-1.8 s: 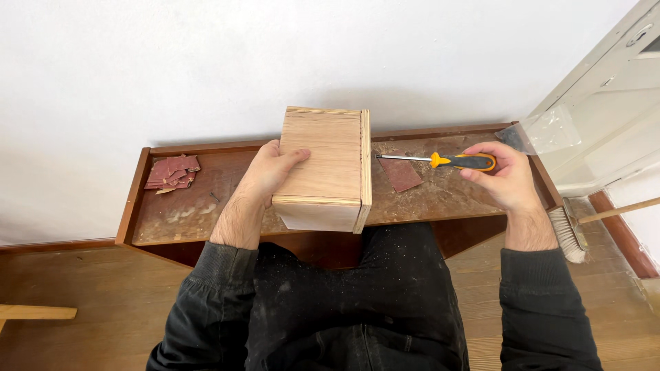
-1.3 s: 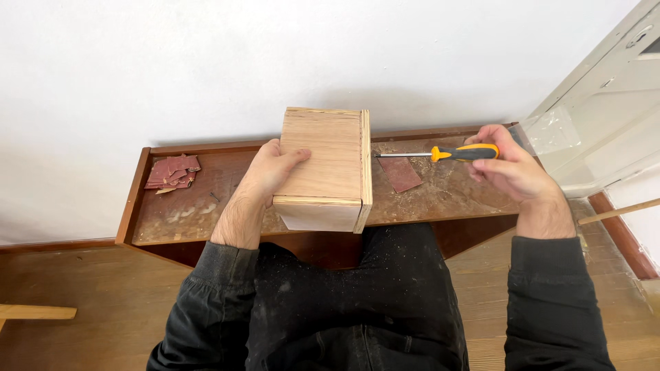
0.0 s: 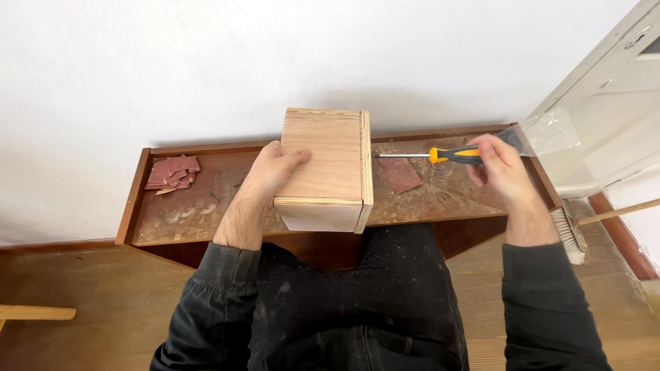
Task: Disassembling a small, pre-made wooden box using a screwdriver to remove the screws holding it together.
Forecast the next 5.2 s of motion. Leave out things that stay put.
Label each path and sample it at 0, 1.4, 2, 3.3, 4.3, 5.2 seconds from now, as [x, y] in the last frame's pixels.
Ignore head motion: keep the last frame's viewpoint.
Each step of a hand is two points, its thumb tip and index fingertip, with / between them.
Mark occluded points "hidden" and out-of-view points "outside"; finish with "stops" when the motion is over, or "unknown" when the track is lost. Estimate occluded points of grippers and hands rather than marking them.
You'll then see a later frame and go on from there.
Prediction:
right hand: [486, 137]/[472, 151] [475, 157]/[464, 156] [465, 171]/[466, 152] [455, 173]/[465, 153] [446, 165]/[458, 166] [440, 170]/[451, 164]

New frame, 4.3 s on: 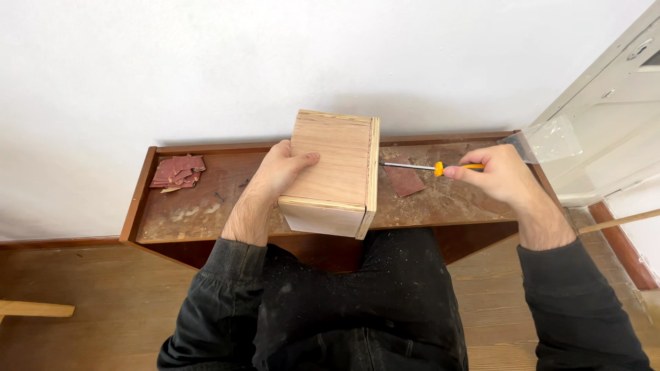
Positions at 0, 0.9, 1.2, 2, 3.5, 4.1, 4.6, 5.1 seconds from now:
plywood box: [331, 173] [329, 173] [331, 174] [330, 173] [339, 169] [341, 175] [340, 171] [340, 161]
yellow and black screwdriver: [442, 169] [442, 169] [443, 168] [469, 171] [457, 195] stops
left hand: [320, 154]/[307, 151] [321, 154]/[308, 151] [322, 154]/[309, 151] [287, 149]/[298, 151] [389, 211]/[344, 205] [408, 215]/[379, 202] [398, 204]/[378, 197] [395, 204]/[374, 186]
right hand: [448, 169]/[459, 171] [441, 174]/[453, 168] [443, 171]/[450, 174] [464, 182]/[475, 172] [395, 211]/[387, 191] [382, 233]/[390, 208] [382, 226]/[388, 213] [373, 217]/[380, 212]

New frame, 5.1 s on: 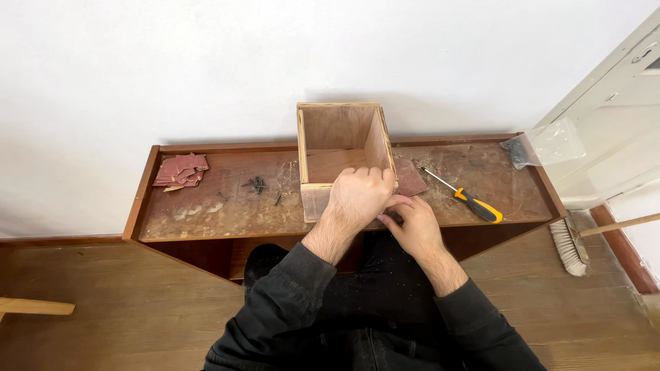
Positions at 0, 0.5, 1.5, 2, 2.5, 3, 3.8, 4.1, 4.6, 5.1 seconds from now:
small black screw: hidden hidden hidden [391, 223] [397, 204] [398, 197] stops
left hand: [400, 204]/[379, 185] [258, 187]/[270, 194] [324, 223]/[328, 218] [384, 222]/[387, 223] [329, 201]/[317, 185] [336, 203]/[319, 190] [336, 203]/[320, 191] [338, 206]/[322, 197] [339, 206]/[323, 197] [340, 207]/[328, 193]
right hand: [377, 216]/[384, 211] [415, 237]/[418, 240] [384, 247]/[383, 245] [391, 226]/[392, 226] [398, 208]/[400, 210] [399, 200]/[399, 206] stops

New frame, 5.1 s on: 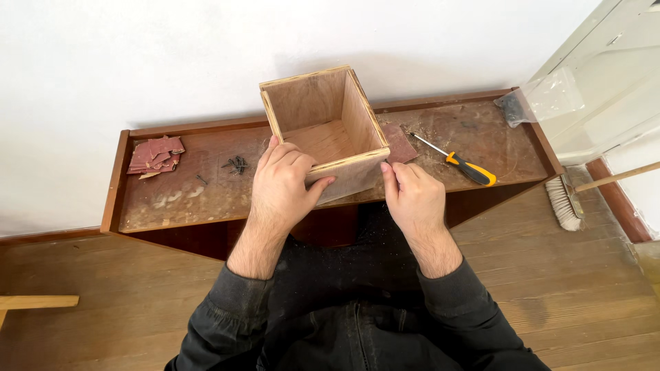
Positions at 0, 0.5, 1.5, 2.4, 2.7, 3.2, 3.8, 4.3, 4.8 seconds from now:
small black screw: hidden hidden hidden [309, 201] [299, 194] [379, 181] [382, 177] [383, 176] [382, 169]
left hand: [326, 181]/[313, 167] [228, 176]/[236, 130] [246, 157]/[241, 158] [290, 185]/[275, 156] [305, 201]/[297, 138] [323, 182]/[310, 155] [324, 178]/[308, 162] [328, 181]/[306, 176] [330, 183]/[308, 183]
right hand: [387, 167]/[392, 175] [391, 178]/[402, 176] [405, 201]/[407, 206] [313, 205]/[310, 200] [302, 200]/[303, 196] [383, 189]/[384, 189] [384, 183]/[386, 183] [384, 181]/[387, 181] [386, 172]/[387, 175]

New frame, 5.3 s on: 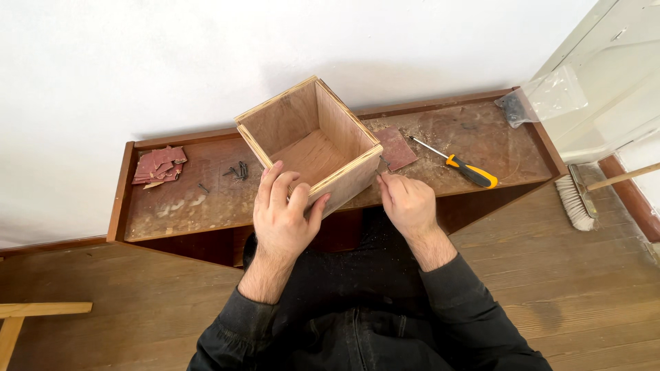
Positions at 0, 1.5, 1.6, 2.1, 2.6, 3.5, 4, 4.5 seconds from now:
small black screw: hidden hidden hidden hidden hidden hidden [388, 226] [376, 188]
left hand: [327, 191]/[306, 191] [327, 193]/[306, 191] [328, 193]/[306, 192] [331, 205]/[298, 174] [245, 180]/[239, 177] [276, 178]/[281, 190] [393, 236]/[382, 240] [335, 195]/[314, 186]
right hand: [381, 179]/[382, 180] [381, 176]/[385, 179] [381, 176]/[386, 179] [382, 183]/[394, 173] [412, 203]/[414, 202] [404, 220]/[404, 214] [386, 231]/[385, 226] [380, 197]/[380, 193]

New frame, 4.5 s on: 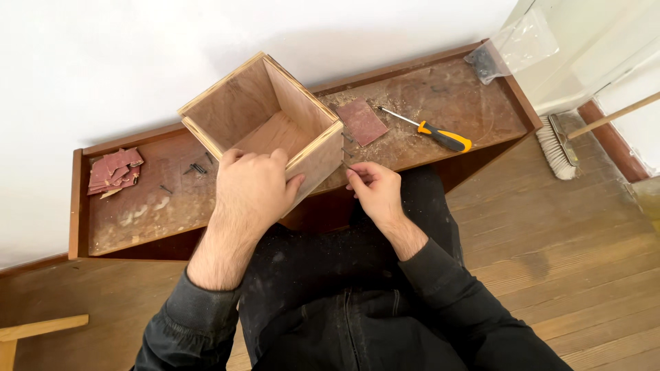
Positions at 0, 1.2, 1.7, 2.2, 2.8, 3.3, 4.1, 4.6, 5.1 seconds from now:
plywood box: [264, 130] [265, 130] [264, 129] [255, 134] [236, 143] [235, 145] stops
yellow and black screwdriver: [425, 128] [425, 128] [425, 128] [425, 128] [425, 128] [425, 128] [411, 136] [400, 144] [396, 147]
small black screw: [345, 166] [344, 165] [343, 163] [338, 159] [323, 154] stops
left hand: [300, 180]/[276, 173] [300, 178]/[280, 175] [299, 179]/[279, 176] [300, 178]/[277, 181] [295, 176]/[270, 186] [292, 175]/[269, 185] [303, 153]/[295, 101] stops
right hand: [351, 175]/[350, 171] [351, 172]/[351, 172] [347, 168]/[353, 169] [344, 166]/[347, 162] [330, 160]/[332, 156] [346, 154]/[351, 143] [424, 150]/[433, 133] [416, 158]/[422, 142] [413, 160]/[419, 145]

